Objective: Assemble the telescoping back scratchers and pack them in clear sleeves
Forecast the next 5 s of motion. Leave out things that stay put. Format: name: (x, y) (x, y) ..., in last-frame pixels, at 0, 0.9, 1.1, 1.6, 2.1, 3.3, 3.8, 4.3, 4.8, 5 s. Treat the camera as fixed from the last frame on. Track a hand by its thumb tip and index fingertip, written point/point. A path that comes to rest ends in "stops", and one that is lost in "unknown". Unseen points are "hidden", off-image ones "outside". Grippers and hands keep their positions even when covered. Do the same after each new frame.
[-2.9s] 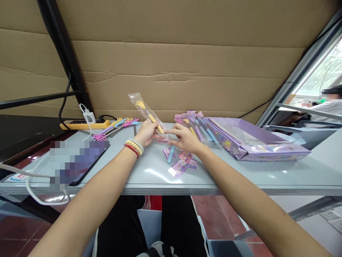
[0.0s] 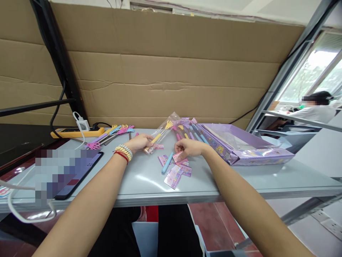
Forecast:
yellow back scratcher in clear sleeve: (162, 133) (167, 136) (167, 136) (170, 135) (169, 136) (169, 137) (169, 138) (167, 134) (159, 125) (158, 128)
pink label card: (178, 156) (192, 123) (193, 122) (195, 122) (196, 122) (193, 123) (192, 124) (182, 115) (159, 101) (154, 108)
left hand: (154, 147)/(158, 143) (156, 150)/(161, 146) (156, 150)/(162, 146) (153, 149)/(161, 144) (152, 148)/(158, 143) (153, 150)/(159, 147) (155, 152)/(158, 150) (158, 155)/(159, 151) (165, 145)/(163, 141) (165, 144)/(163, 140)
right hand: (178, 161)/(180, 154) (187, 129)/(190, 131) (186, 130)/(188, 132) (195, 124)/(199, 127) (195, 124)/(198, 123) (187, 131)/(191, 127) (186, 127)/(190, 129) (186, 123)/(190, 123) (163, 157)/(162, 147) (163, 158)/(160, 148)

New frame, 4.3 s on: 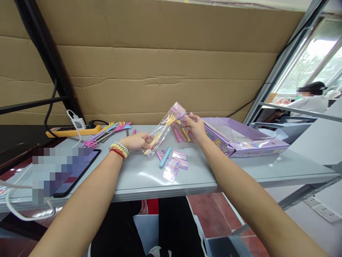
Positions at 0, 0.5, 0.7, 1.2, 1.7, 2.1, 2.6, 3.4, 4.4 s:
yellow back scratcher in clear sleeve: (164, 129) (155, 120) (154, 123) (156, 123) (151, 121) (157, 117) (195, 122) (193, 128) (195, 130)
pink label card: (178, 110) (154, 95) (149, 104) (152, 103) (141, 104) (143, 101) (188, 114) stops
left hand: (156, 151)/(156, 146) (163, 141)/(161, 136) (163, 139)/(160, 136) (165, 140)/(161, 136) (164, 135)/(162, 136) (167, 129)/(170, 133) (159, 133)/(157, 131) (156, 137)/(155, 134) (143, 136)/(148, 133)
right hand: (183, 118)/(188, 118) (160, 153)/(159, 143) (160, 154)/(157, 143) (161, 142)/(165, 133) (155, 149)/(166, 144) (166, 137)/(174, 138) (195, 128)/(197, 129) (195, 134)/(195, 132) (175, 155)/(166, 157)

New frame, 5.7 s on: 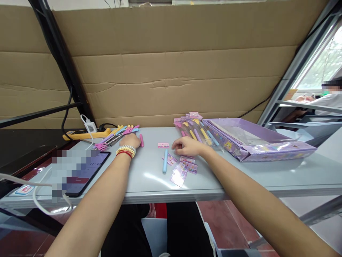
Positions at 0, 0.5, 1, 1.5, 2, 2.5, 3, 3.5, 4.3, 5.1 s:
purple claw with telescoping metal rod: hidden hidden hidden (144, 120) (181, 132) (183, 132) (184, 130) (181, 132) (181, 134) (178, 135)
pink claw with telescoping metal rod: hidden hidden hidden hidden (120, 137) (120, 137) hidden hidden (135, 137) (135, 136)
left hand: (141, 137)/(137, 140) (137, 139)/(135, 138) (132, 123)/(131, 125) (131, 110)/(131, 117) (165, 138)/(161, 137) (170, 146)/(169, 147) (138, 130)/(140, 131) (130, 139)/(127, 135) (137, 133)/(136, 136) (134, 141)/(134, 137)
right hand: (178, 152)/(173, 151) (177, 152)/(173, 151) (178, 152)/(173, 151) (174, 150)/(172, 148) (178, 126)/(173, 130) (173, 138)/(172, 137) (178, 124)/(183, 134) (175, 131)/(184, 138) (176, 133)/(177, 135) (176, 135)/(178, 140)

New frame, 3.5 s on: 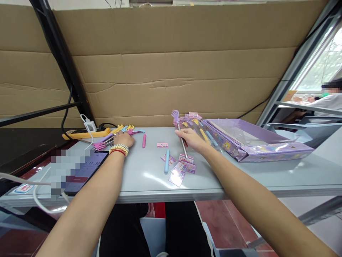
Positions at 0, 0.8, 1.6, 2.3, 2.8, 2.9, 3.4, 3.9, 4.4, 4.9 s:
purple claw with telescoping metal rod: (180, 133) (180, 134) (177, 135) (177, 135) (178, 135) (177, 135) (181, 128) (187, 125) (190, 125) (192, 125)
purple handle grip: hidden hidden hidden hidden hidden hidden hidden (157, 136) (154, 127) (157, 128)
left hand: (130, 139)/(126, 135) (136, 133)/(136, 136) (134, 140)/(133, 137) (121, 137)/(116, 136) (123, 138)/(120, 135) (123, 138)/(121, 134) (133, 129)/(133, 127) (163, 137)/(161, 141) (151, 121)/(149, 125) (153, 125)/(151, 126)
right hand: (174, 132)/(183, 138) (175, 133)/(176, 135) (175, 135)/(177, 140) (176, 136)/(174, 137) (176, 135)/(175, 138) (176, 136)/(175, 139) (180, 129)/(181, 133) (188, 123)/(191, 124) (192, 123)/(189, 123) (197, 123)/(194, 123)

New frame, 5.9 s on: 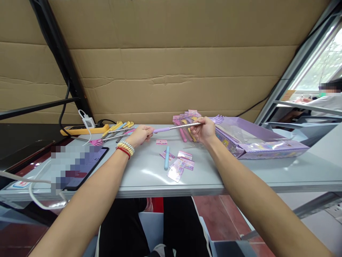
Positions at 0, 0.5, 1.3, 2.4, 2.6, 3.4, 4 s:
purple claw with telescoping metal rod: (194, 124) (182, 124) (179, 135) (179, 123) (188, 119) (188, 121) (172, 126)
purple handle grip: (157, 131) (158, 130) (162, 136) hidden hidden hidden (156, 129)
left hand: (158, 130)/(154, 135) (160, 129)/(155, 137) (164, 137)/(157, 144) (158, 129)/(157, 131) (147, 127)/(148, 129) (143, 125)/(142, 127) (156, 129)/(156, 130)
right hand: (197, 118)/(197, 122) (183, 121)/(183, 124) (179, 129)/(186, 138) (191, 118)/(194, 117) (224, 109)/(226, 109) (236, 113)/(236, 115) (174, 120)/(177, 122)

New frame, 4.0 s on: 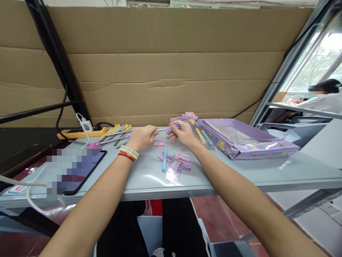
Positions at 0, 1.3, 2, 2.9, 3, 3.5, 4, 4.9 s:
purple claw with telescoping metal rod: (169, 128) (173, 127) (179, 132) (166, 125) (168, 121) (190, 116) (192, 120) (169, 127)
purple handle grip: (153, 131) (157, 134) (168, 139) hidden hidden hidden hidden hidden
left hand: (154, 132)/(154, 132) (162, 135)/(157, 138) (170, 139)/(166, 144) (155, 130)/(155, 131) (148, 127)/(149, 129) (126, 123)/(130, 124) (131, 128)/(132, 128) (153, 131)/(154, 134)
right hand: (171, 123)/(173, 124) (182, 115)/(182, 123) (187, 118)/(188, 127) (168, 120)/(171, 126) (182, 114)/(182, 121) (252, 111)/(254, 110) (265, 112)/(257, 108) (174, 124)/(174, 116)

